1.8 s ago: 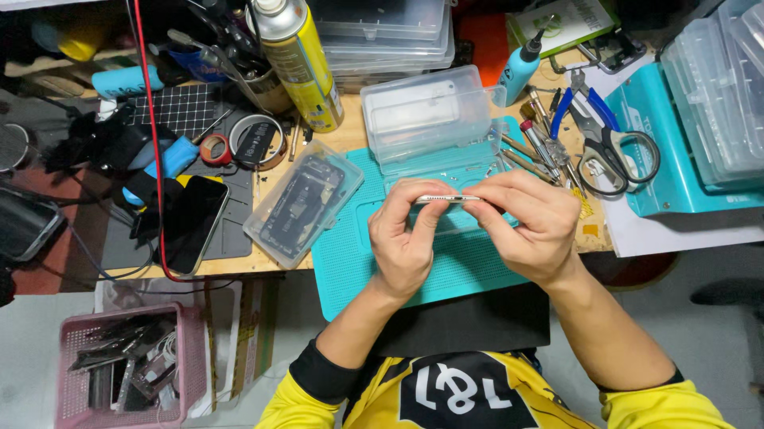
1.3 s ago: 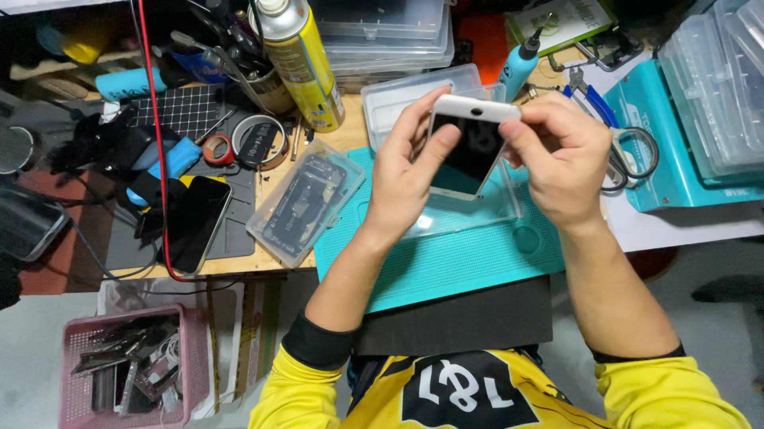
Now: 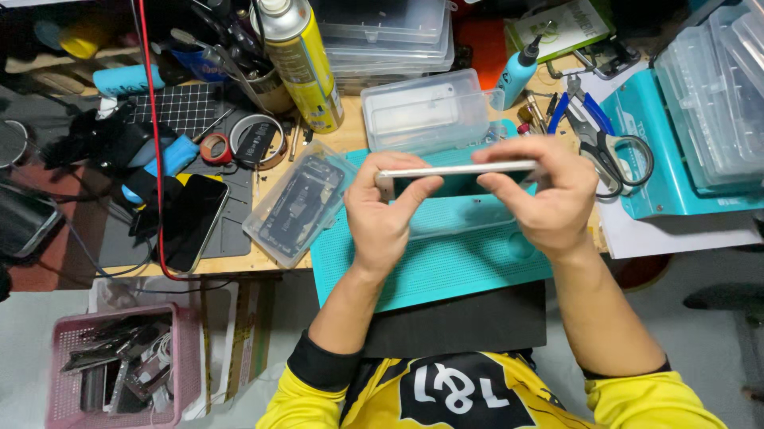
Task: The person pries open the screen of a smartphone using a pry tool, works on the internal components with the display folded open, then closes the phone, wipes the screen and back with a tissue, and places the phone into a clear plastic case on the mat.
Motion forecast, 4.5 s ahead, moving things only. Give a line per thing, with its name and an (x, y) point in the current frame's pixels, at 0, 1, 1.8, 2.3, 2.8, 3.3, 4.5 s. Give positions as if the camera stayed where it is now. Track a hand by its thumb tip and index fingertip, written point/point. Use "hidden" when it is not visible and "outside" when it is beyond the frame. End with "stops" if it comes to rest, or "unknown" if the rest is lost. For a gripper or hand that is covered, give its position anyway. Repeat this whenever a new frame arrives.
gold and white smartphone: (457, 175) (539, 161) (498, 155) (475, 147) (438, 149) (434, 148) (433, 167)
left hand: (431, 181)/(411, 170) (516, 162)/(505, 146) (486, 175)/(468, 112) (492, 190)/(444, 103) (452, 144)/(441, 120) (432, 149)/(440, 129) (375, 147)/(398, 137)
right hand: (487, 177)/(491, 151) (574, 173)/(575, 157) (527, 161)/(530, 155) (501, 170)/(502, 160) (470, 206)/(470, 170) (463, 205)/(464, 182) (489, 198)/(485, 188)

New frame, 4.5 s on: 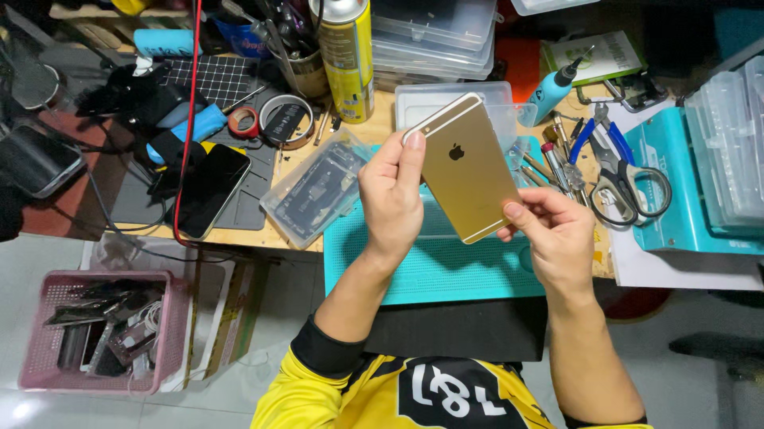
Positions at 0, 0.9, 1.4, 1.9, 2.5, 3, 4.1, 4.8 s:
gold and white smartphone: (463, 168) (388, 169) (456, 152) (487, 155) (541, 176) (594, 186) (474, 175) (448, 161)
white tissue: (611, 207) (611, 207) (611, 207) (611, 207) (611, 207) (620, 198) (511, 123) (441, 168)
left hand: (414, 138)/(436, 133) (359, 160)/(361, 145) (433, 159)/(441, 131) (500, 156)/(485, 120) (548, 157)/(550, 164) (607, 167)/(606, 177) (467, 167)/(465, 143) (413, 133)/(474, 126)
right hand: (511, 207)/(508, 197) (435, 198)/(433, 187) (484, 206)/(476, 180) (527, 224)/(532, 189) (642, 202)/(643, 191) (620, 206)/(636, 198) (513, 130)/(522, 120) (460, 194)/(442, 174)

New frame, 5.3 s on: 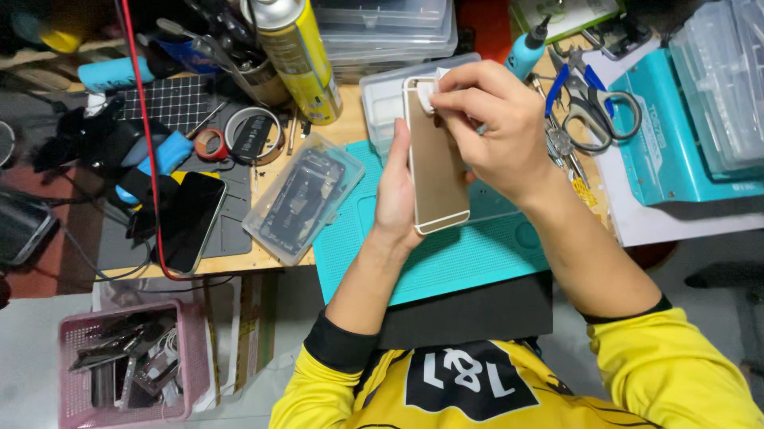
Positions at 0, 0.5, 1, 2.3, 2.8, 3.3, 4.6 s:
gold and white smartphone: (436, 155) (416, 142) (405, 161) (341, 180) (344, 184) (352, 179) (390, 158)
white tissue: (430, 93) (414, 168) (435, 150) hidden hidden hidden (404, 197)
left hand: (392, 118)/(450, 111) (376, 122)/(435, 102) (400, 135)/(359, 94) (280, 153)/(330, 124) (293, 156)/(335, 130) (296, 155)/(346, 122) (342, 136)/(395, 104)
right hand: (435, 124)/(430, 116) (429, 171)/(420, 159) (439, 161)/(440, 148) unknown

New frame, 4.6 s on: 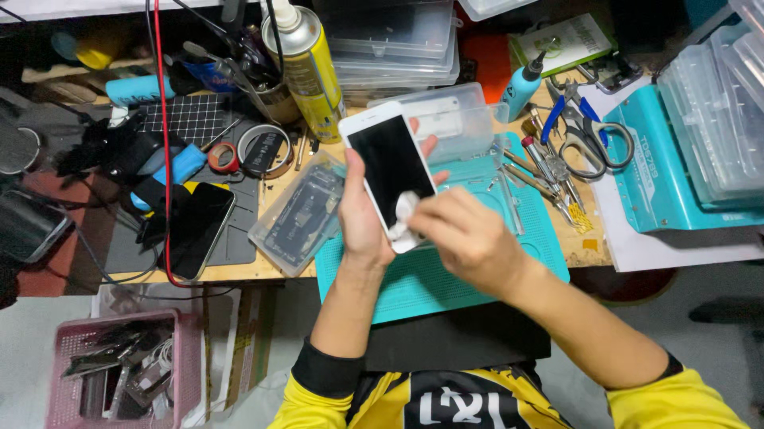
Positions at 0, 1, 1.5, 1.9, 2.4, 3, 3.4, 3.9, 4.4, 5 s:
gold and white smartphone: (392, 175) (414, 189) (432, 203) (421, 212) (444, 217) (399, 164) (417, 183) (415, 176) (402, 157) (400, 159)
white tissue: (403, 212) (394, 195) (431, 161) (454, 169) (459, 177) (433, 194) (441, 157) (442, 162) (429, 144) (432, 144)
left hand: (348, 153)/(398, 125) (344, 167)/(424, 138) (421, 172)/(442, 156) (427, 199)/(438, 172) (443, 199)/(448, 180) (386, 145)/(389, 125) (405, 159)/(407, 136) (399, 152)/(403, 128) (392, 148)/(389, 138) (387, 145)/(389, 134)
right hand: (433, 229)/(413, 216) (417, 207)/(404, 196) (433, 165)/(438, 156) (452, 168)/(445, 145) (460, 177)/(452, 163) (431, 191)/(427, 181) (438, 148)/(431, 146) (441, 162)/(435, 145) (426, 143)/(417, 126) (426, 147)/(424, 143)

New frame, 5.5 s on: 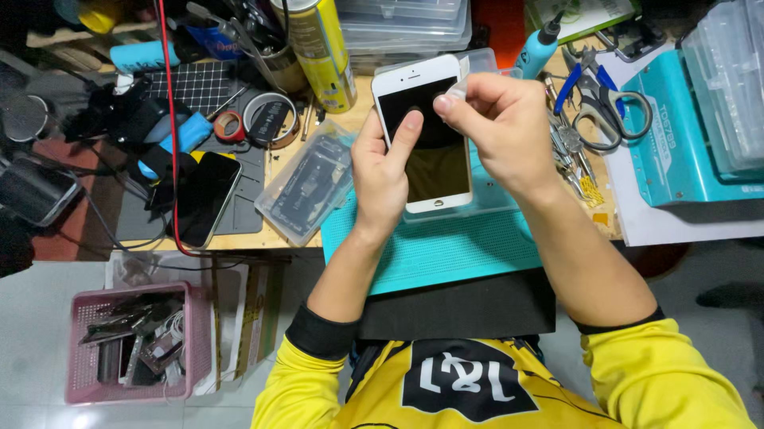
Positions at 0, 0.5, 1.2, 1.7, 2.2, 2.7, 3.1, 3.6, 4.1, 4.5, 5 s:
gold and white smartphone: (425, 136) (390, 117) (412, 147) (403, 145) (428, 177) (441, 173) (450, 158) (464, 146) (412, 118) (393, 120) (408, 122)
white tissue: (455, 95) (413, 135) (411, 81) (405, 115) (433, 110) (462, 124) (486, 120) (510, 84) (445, 133) (399, 134) (387, 113)
left hand: (409, 117)/(414, 102) (381, 102)/(346, 80) (374, 118)/(428, 86) (374, 120)/(415, 91) (425, 156)/(441, 142) (441, 157)/(433, 164) (452, 143)/(446, 143) (460, 122)/(461, 121) (416, 118)/(373, 90) (351, 109)/(405, 71) (365, 116)/(431, 81)
right hand: (441, 109)/(447, 122) (424, 184)/(419, 157) (404, 178)/(412, 90) (417, 190)/(406, 122) (446, 115)/(436, 97) (466, 137)/(452, 125) (489, 132)/(476, 119) (512, 103)/(507, 88) (443, 151)/(437, 120) (406, 228)/(407, 133) (395, 210)/(394, 121)

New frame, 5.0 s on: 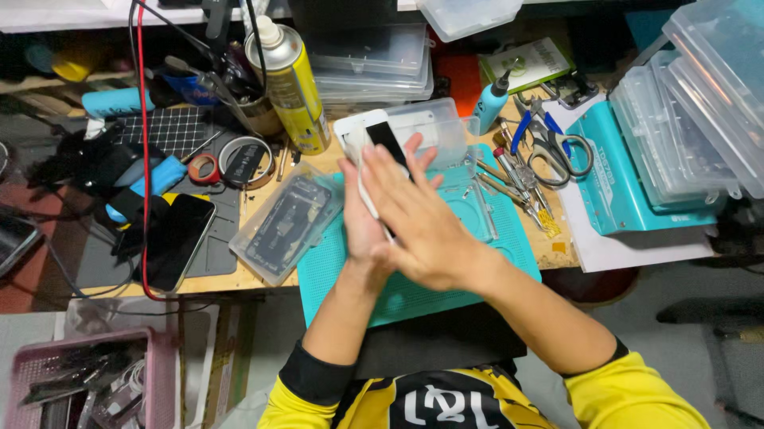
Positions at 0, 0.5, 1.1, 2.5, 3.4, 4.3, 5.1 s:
gold and white smartphone: (380, 167) (344, 170) (320, 167) (416, 184) (425, 220) (425, 202) (414, 208)
white tissue: (359, 161) (340, 179) (341, 205) (402, 102) (437, 168) (472, 155) (455, 158)
left hand: (340, 162)/(399, 130) (303, 172)/(342, 129) (272, 175)/(315, 123) (389, 160)/(428, 140) (433, 213)/(442, 199) (425, 200)/(433, 184) (416, 207)/(420, 192)
right hand: (369, 250)/(367, 168) (362, 263)/(351, 186) (364, 284)/(356, 203) (407, 193)/(410, 122) (445, 176)/(436, 167) (471, 170)/(473, 159) (472, 176)/(464, 172)

